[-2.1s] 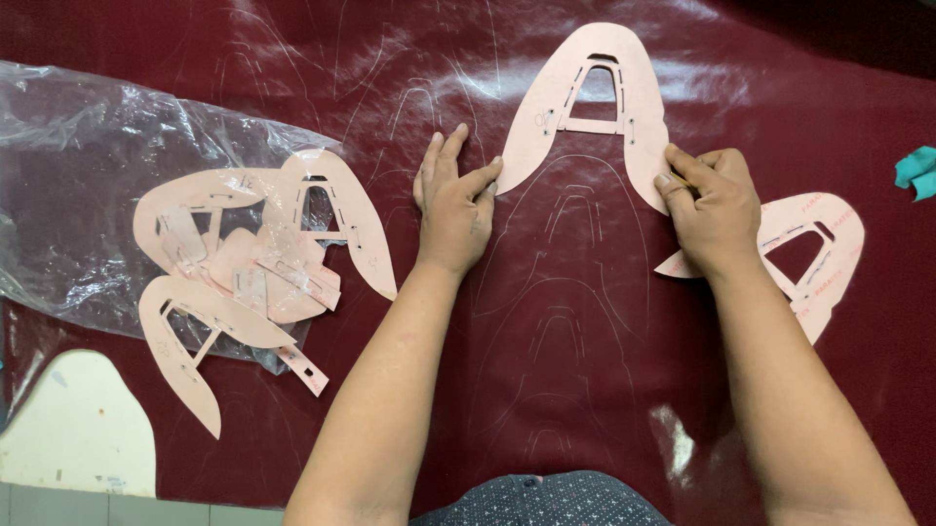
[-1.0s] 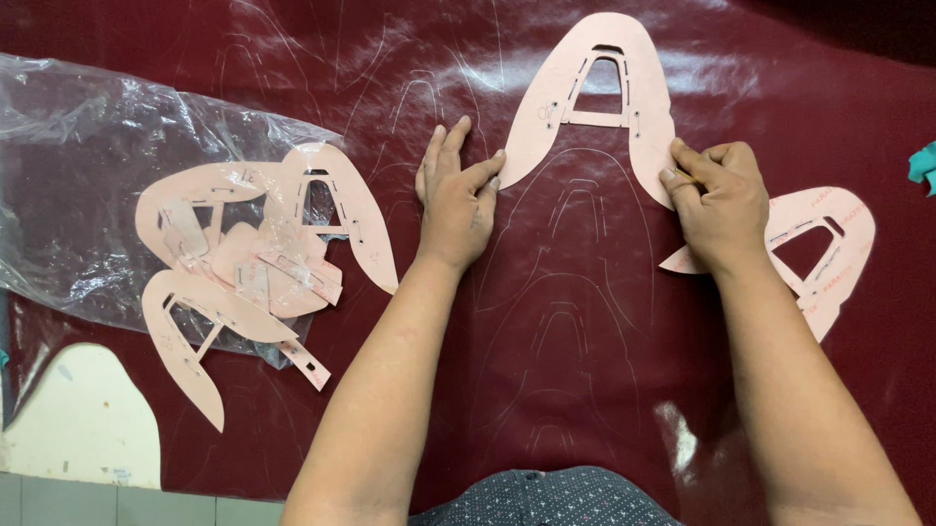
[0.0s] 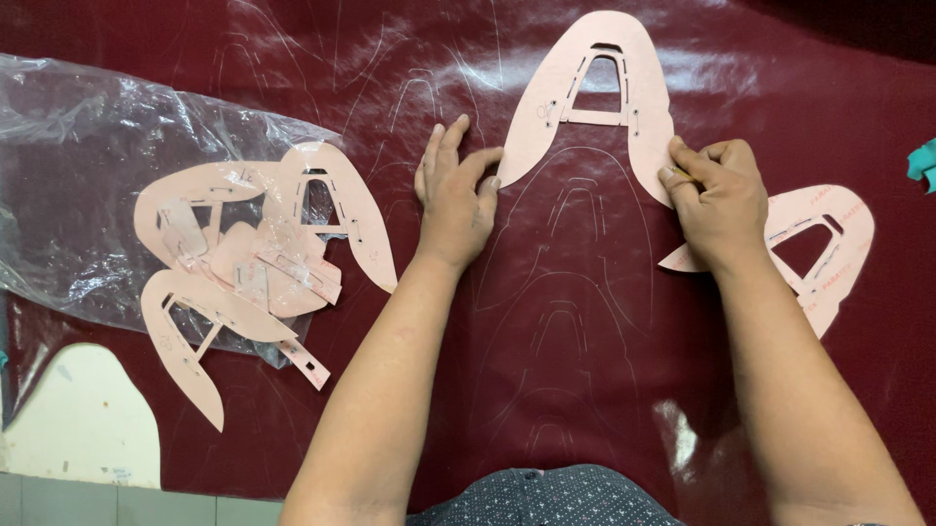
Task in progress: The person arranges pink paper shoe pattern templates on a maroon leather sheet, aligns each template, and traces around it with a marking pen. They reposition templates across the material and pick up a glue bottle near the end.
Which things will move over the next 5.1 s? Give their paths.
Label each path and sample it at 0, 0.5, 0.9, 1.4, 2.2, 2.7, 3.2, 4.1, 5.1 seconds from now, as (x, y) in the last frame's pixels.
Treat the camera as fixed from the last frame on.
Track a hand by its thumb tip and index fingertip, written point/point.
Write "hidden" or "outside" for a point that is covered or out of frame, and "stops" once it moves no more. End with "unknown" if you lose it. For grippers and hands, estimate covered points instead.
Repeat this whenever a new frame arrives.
thin yellow marking pen: (683, 175) (681, 178) hidden hidden (674, 61) (686, 189) (687, 210) (660, 110) (607, 95)
left hand: (491, 184)/(503, 158) (636, 216)/(641, 146) (638, 211)/(625, 140) (643, 190)/(635, 131) (646, 217)/(648, 142) (639, 217)/(643, 142) (641, 216)/(611, 129) (637, 221)/(626, 136) (640, 220)/(622, 136)
right hand: (666, 174)/(672, 146) (665, 176)/(671, 155) (592, 110)/(582, 110) (501, 156)/(509, 150) (680, 43)/(685, 47) (698, 187)/(702, 183) (686, 208)/(690, 202) (643, 109)/(649, 107) (591, 99)/(597, 97)

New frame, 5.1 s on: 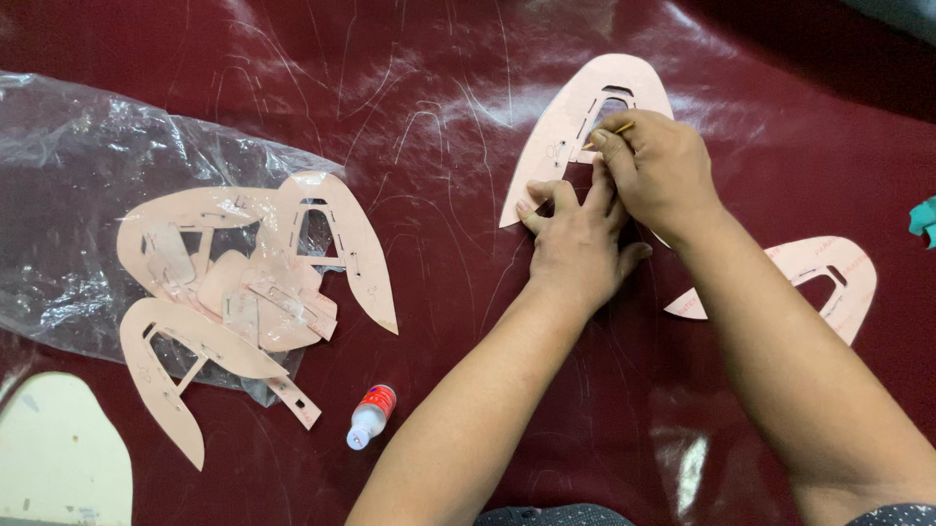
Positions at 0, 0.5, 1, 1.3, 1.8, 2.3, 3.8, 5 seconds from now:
thin yellow marking pen: (614, 133) (613, 147) (594, 149) (640, 142) (677, 155) (675, 161) hidden (645, 59)
left hand: (643, 258)/(626, 173) (644, 257)/(621, 173) (613, 254)/(602, 181) (530, 202)/(540, 168) (515, 197)/(542, 132) (517, 196)/(542, 134) (531, 159)/(548, 124) (536, 181)/(537, 170)
right hand: (598, 136)/(603, 134) (595, 151)/(599, 146) (595, 146)/(597, 140) (652, 135)/(634, 130) (657, 172)/(673, 136) (657, 172)/(672, 133) (611, 125)/(612, 120) (634, 56)/(632, 60)

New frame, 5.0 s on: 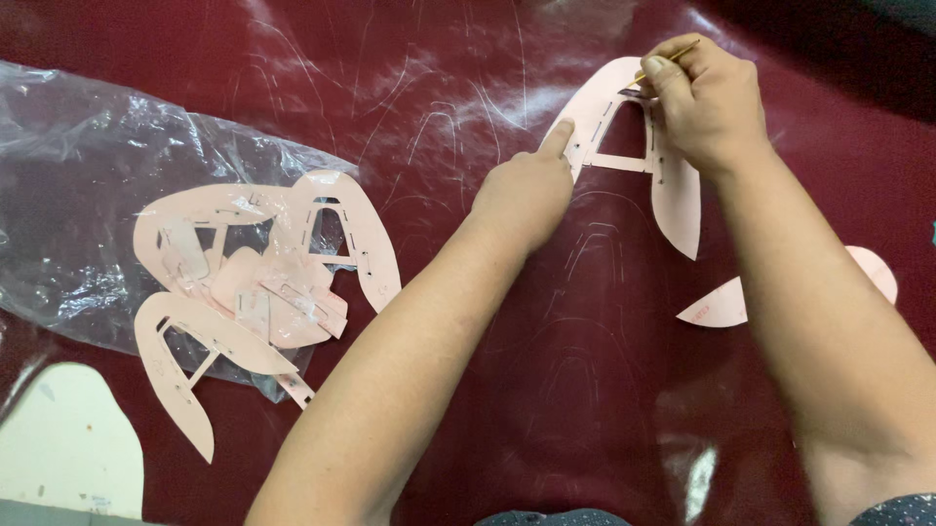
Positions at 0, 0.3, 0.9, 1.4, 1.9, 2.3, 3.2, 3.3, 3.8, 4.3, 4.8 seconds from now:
pink A-shaped shoe template: (623, 143) (623, 144) (621, 143) (621, 142) (617, 142) (614, 141) (605, 143) (603, 142) (611, 122) (611, 130) (592, 145)
thin yellow marking pen: (663, 63) (662, 69) (694, 88) (690, 106) (700, 130) (690, 147) (684, 163) (645, 149) (598, 138) (596, 150) (730, 119)
left hand: (548, 184)/(550, 172) (546, 185)/(548, 173) (548, 182)/(545, 174) (551, 175)/(553, 138) (551, 177)/(548, 161) (547, 179)/(545, 161) (536, 178)/(540, 154) (534, 179)/(540, 152) (536, 185)/(540, 160) (535, 187)/(540, 157) (546, 222)/(532, 155)
right hand: (651, 60)/(649, 63) (647, 71)/(646, 67) (683, 82)/(675, 89) (683, 96)/(682, 101) (689, 124)/(688, 130) (674, 145)/(678, 145) (666, 161)/(670, 160) (644, 147)/(639, 142) (587, 137)/(589, 133) (582, 153)/(584, 147) (699, 110)/(702, 99)

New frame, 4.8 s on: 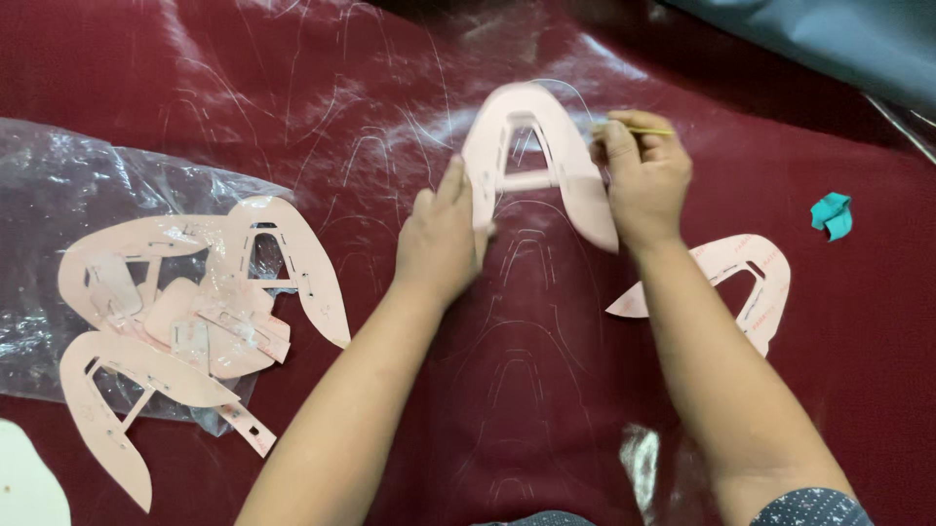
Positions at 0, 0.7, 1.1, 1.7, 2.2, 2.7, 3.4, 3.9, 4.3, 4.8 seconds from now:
pink A-shaped shoe template: (529, 164) (564, 271) (546, 260) (396, 158) (402, 158) (396, 174) stops
thin yellow marking pen: (636, 130) (588, 97) (633, 119) (582, 214) (580, 223) (565, 325) (580, 375) (655, 474) hidden hidden
maroon leather sheet: (483, 304) (483, 304) (483, 304) (483, 304) (483, 304) (483, 304) (483, 304) (483, 304) (483, 304) (505, 386)
left hand: (488, 235)/(468, 173) (519, 322)/(497, 270) (492, 293)/(467, 252) (401, 222)/(348, 214) (413, 233)/(357, 212) (452, 504)/(445, 481) outside outside/(402, 481) outside outside
right hand: (609, 123)/(611, 114) (576, 84)/(573, 81) (623, 110)/(618, 104) (563, 216)/(559, 210) (564, 225)/(557, 216) (546, 327)/(544, 315) (553, 375)/(554, 368) (659, 474)/(646, 454) outside/(584, 523) (588, 493)/(597, 496)

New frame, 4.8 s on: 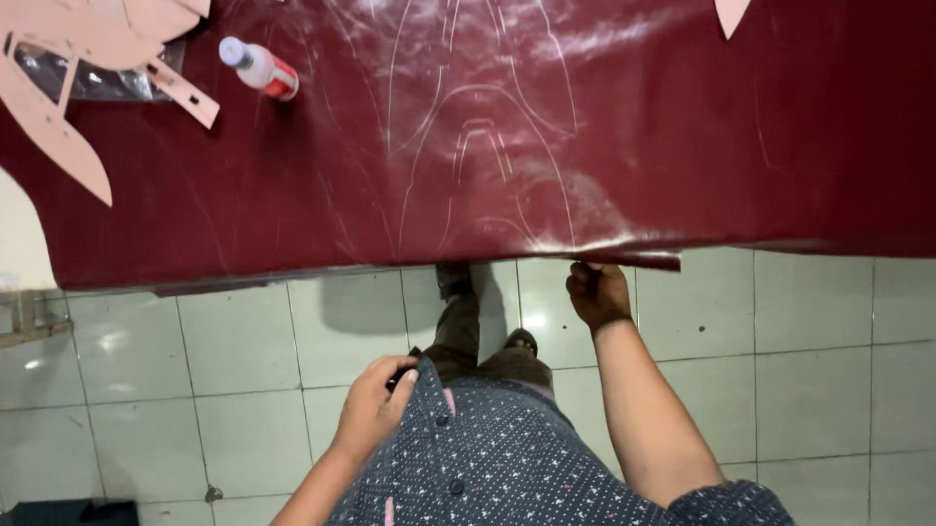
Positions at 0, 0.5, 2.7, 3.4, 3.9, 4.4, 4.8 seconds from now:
thin yellow marking pen: hidden hidden (724, 187) (793, 52) outside outside outside
small glue bottle with red label: (260, 69) (260, 69) (260, 69) (260, 69) (260, 69) (197, 23) outside
maroon leather sheet: (475, 88) (467, 109) outside outside outside (491, 29) (494, 13)
left hand: (412, 372)/(412, 360) (458, 356)/(460, 342) outside (533, 113)/(504, 56) (501, 27)/outside (243, 35)/(171, 40) outside
right hand: (583, 237)/(592, 238) (610, 284)/(613, 303) (721, 191)/(712, 168) (759, 45)/outside outside outside outside

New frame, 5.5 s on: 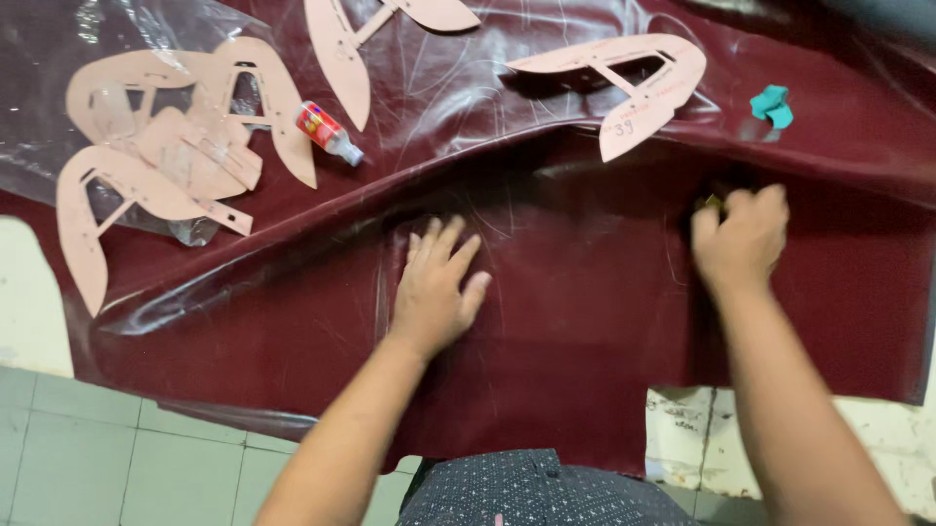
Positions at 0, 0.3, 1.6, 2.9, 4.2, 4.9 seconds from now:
pink A-shaped shoe template marked 39: (624, 82) (624, 82) (624, 82) (676, 279) (575, 298) (577, 292)
small glue bottle with red label: (329, 133) (347, 169) (675, 361) outside stops
left hand: (482, 276)/(472, 236) (345, 172)/(360, 148) (588, 392)/(593, 329) (589, 382)/(601, 349) (500, 348)/(506, 311) (499, 349)/(499, 312)
right hand: (702, 196)/(723, 194) (680, 233)/(697, 218) (648, 366)/(667, 334) (654, 325)/(646, 313) (635, 346)/(636, 322) (650, 339)/(648, 313)

